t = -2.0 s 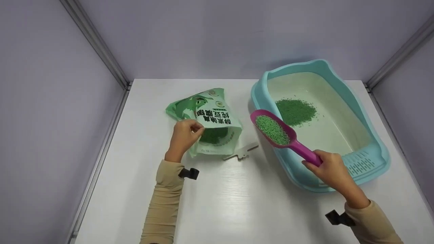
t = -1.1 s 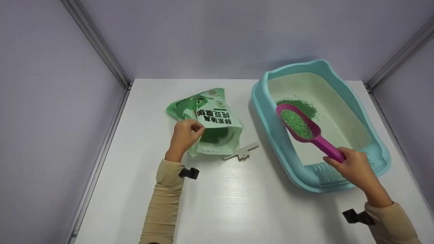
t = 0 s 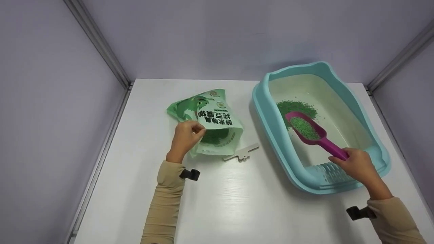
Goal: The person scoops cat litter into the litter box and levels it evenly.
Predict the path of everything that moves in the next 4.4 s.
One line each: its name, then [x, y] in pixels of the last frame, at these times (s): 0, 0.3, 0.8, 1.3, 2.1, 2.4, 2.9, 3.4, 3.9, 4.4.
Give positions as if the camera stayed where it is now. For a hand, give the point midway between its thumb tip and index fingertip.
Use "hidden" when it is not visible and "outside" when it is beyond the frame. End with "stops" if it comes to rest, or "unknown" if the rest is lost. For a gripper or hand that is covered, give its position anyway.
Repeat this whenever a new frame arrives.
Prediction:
magenta plastic scoop: [313, 133] [313, 135] [315, 139] [315, 140] [315, 139] [318, 139] [331, 136] [339, 130] [338, 139] [324, 142]
right hand: [333, 157] [334, 158] [335, 158] [334, 157] [334, 151] [336, 151] [348, 148] [355, 142] [355, 149] [342, 153]

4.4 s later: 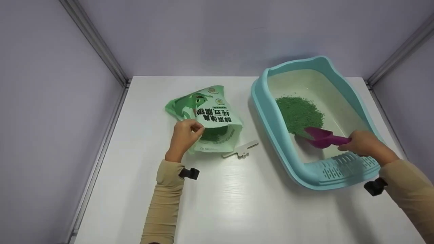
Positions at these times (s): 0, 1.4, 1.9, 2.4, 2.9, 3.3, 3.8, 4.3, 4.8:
magenta plastic scoop: [323, 138] [328, 127] [329, 128] [326, 130] [323, 130] [322, 128] [319, 125] [317, 120] [315, 118]
right hand: [342, 149] [345, 140] [345, 142] [344, 146] [342, 147] [341, 145] [340, 144] [340, 140] [338, 139]

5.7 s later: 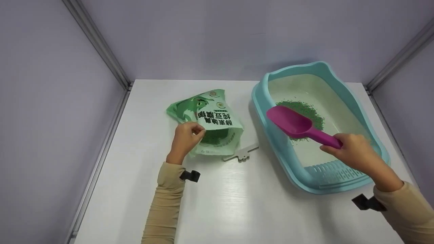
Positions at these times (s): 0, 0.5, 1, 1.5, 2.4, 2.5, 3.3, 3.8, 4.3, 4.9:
magenta plastic scoop: [297, 125] [283, 130] [269, 138] [260, 146] [246, 150] [245, 150] [236, 153] [233, 153] [230, 152] [222, 149]
right hand: [325, 147] [310, 151] [297, 157] [288, 162] [269, 165] [268, 166] [256, 165] [252, 162] [246, 163] [235, 160]

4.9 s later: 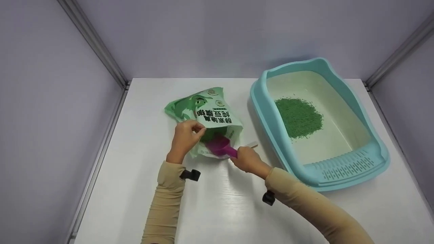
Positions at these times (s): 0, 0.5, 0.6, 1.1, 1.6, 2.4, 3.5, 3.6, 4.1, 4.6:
magenta plastic scoop: [222, 147] [220, 145] [219, 144] [219, 144] [219, 142] [221, 144] [230, 152] [230, 152] stops
right hand: [235, 158] [232, 158] [232, 157] [232, 156] [232, 155] [235, 160] [251, 173] [251, 173] [253, 172] [255, 174]

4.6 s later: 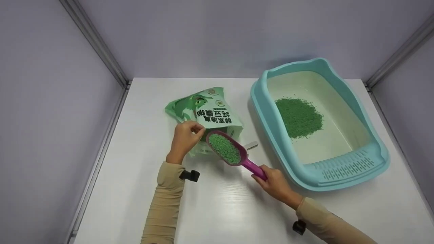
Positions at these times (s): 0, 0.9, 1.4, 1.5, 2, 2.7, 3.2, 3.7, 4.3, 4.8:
magenta plastic scoop: [233, 152] [236, 147] [239, 144] [240, 143] [246, 138] [261, 131] [273, 125] [285, 119] [298, 116] [303, 115]
right hand: [255, 174] [261, 170] [264, 167] [265, 166] [271, 163] [283, 157] [293, 151] [303, 149] [313, 145] [320, 142]

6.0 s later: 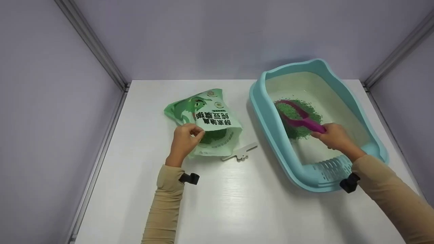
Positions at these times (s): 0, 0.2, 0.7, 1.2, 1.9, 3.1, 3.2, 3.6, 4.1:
magenta plastic scoop: [297, 117] [297, 117] [295, 118] [292, 119] [294, 119] [311, 142] [315, 144] [330, 145] [341, 140]
right hand: [314, 135] [313, 134] [309, 132] [306, 130] [304, 129] [329, 154] [333, 155] [349, 154] [359, 151]

